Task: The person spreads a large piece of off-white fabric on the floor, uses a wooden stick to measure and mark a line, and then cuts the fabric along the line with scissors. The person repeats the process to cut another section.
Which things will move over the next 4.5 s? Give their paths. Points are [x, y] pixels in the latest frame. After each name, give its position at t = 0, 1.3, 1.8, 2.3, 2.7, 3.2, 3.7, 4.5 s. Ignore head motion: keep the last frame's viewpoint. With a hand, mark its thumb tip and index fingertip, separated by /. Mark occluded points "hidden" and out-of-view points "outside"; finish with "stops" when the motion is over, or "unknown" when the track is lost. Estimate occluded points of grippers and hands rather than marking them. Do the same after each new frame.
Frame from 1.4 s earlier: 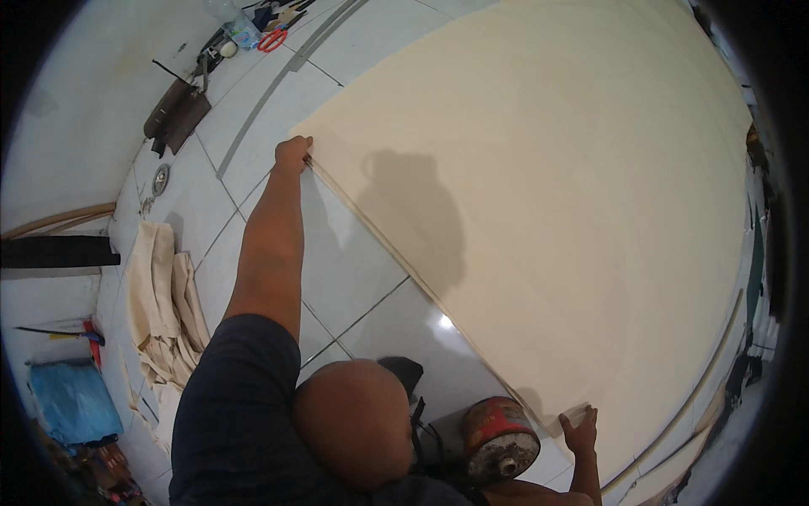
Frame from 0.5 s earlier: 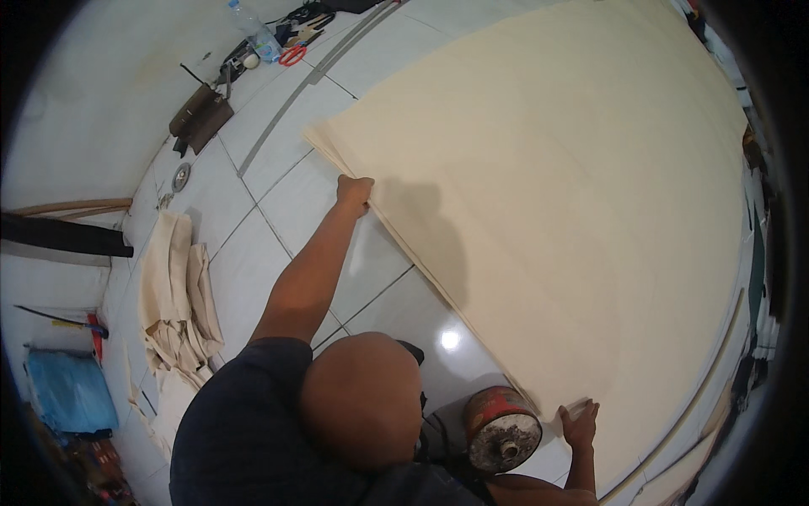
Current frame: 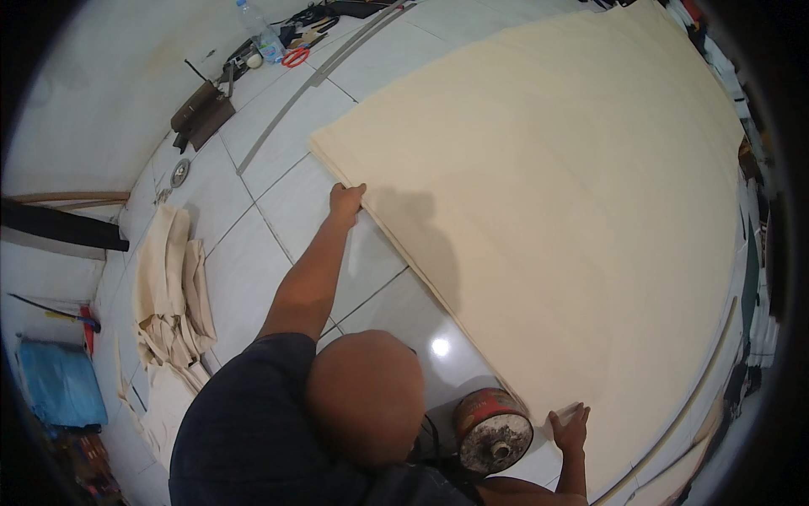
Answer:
large off-white fabric sheet: [562, 202] [587, 232] [624, 227] stops
red metal can: [492, 430] [492, 430] [492, 430] [493, 423] [496, 422] [564, 388] [562, 375] [562, 375]
left hand: [364, 185]/[356, 184] [325, 163]/[319, 162] [439, 250]/[449, 219] [427, 242]/[417, 203] [423, 235]/[407, 200] [412, 238]/[399, 202] [573, 354]/[586, 352] unknown
right hand: [552, 416]/[586, 405] [552, 409]/[583, 400] [570, 427]/[589, 430] [484, 455]/[502, 431] [491, 444]/[507, 434] [557, 409]/[573, 407] [556, 435]/[578, 404] unknown

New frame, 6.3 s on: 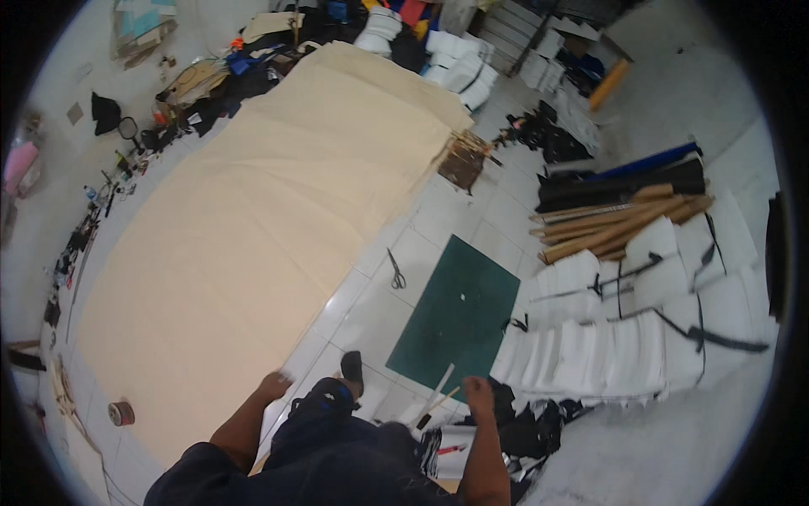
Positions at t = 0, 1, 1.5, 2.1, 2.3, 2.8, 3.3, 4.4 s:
large off-white fabric sheet: [259, 228] [259, 228] [294, 226] [292, 237] [291, 252] [277, 262] [281, 268] [291, 264]
left hand: [292, 381]/[286, 379] [297, 360]/[301, 365] [282, 361]/[288, 361] [282, 355]/[284, 353] [283, 351]/[283, 351] [268, 356]/[268, 358] [258, 360]/[258, 360] [275, 356]/[280, 357]
right hand: [468, 381]/[472, 379] [385, 229]/[394, 235] [361, 205]/[362, 208] [334, 217]/[327, 209] [381, 194]/[377, 194] [344, 204]/[345, 204] [357, 193]/[353, 190] [364, 228]/[376, 233]

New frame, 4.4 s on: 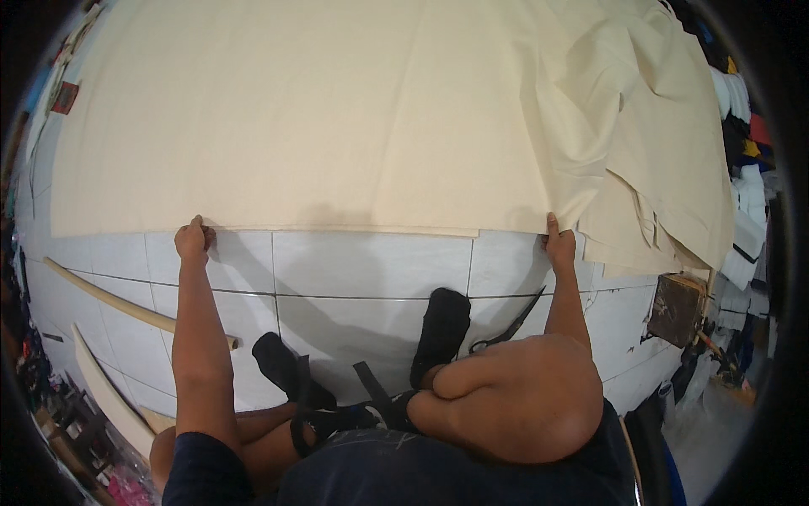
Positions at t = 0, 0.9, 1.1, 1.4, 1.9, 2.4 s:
large off-white fabric sheet: [379, 108] [363, 58] [338, 48] [322, 57] [372, 96] [371, 98]
left hand: [198, 213]/[201, 224] [197, 225]/[192, 231] [203, 220]/[202, 234] [210, 220]/[200, 229] [247, 198]/[213, 188] [252, 205]/[217, 192]
right hand: [550, 214]/[548, 240] [559, 211]/[547, 219] [589, 219]/[579, 220] [575, 220]/[570, 221] [581, 212]/[580, 227] [579, 226]/[576, 238]

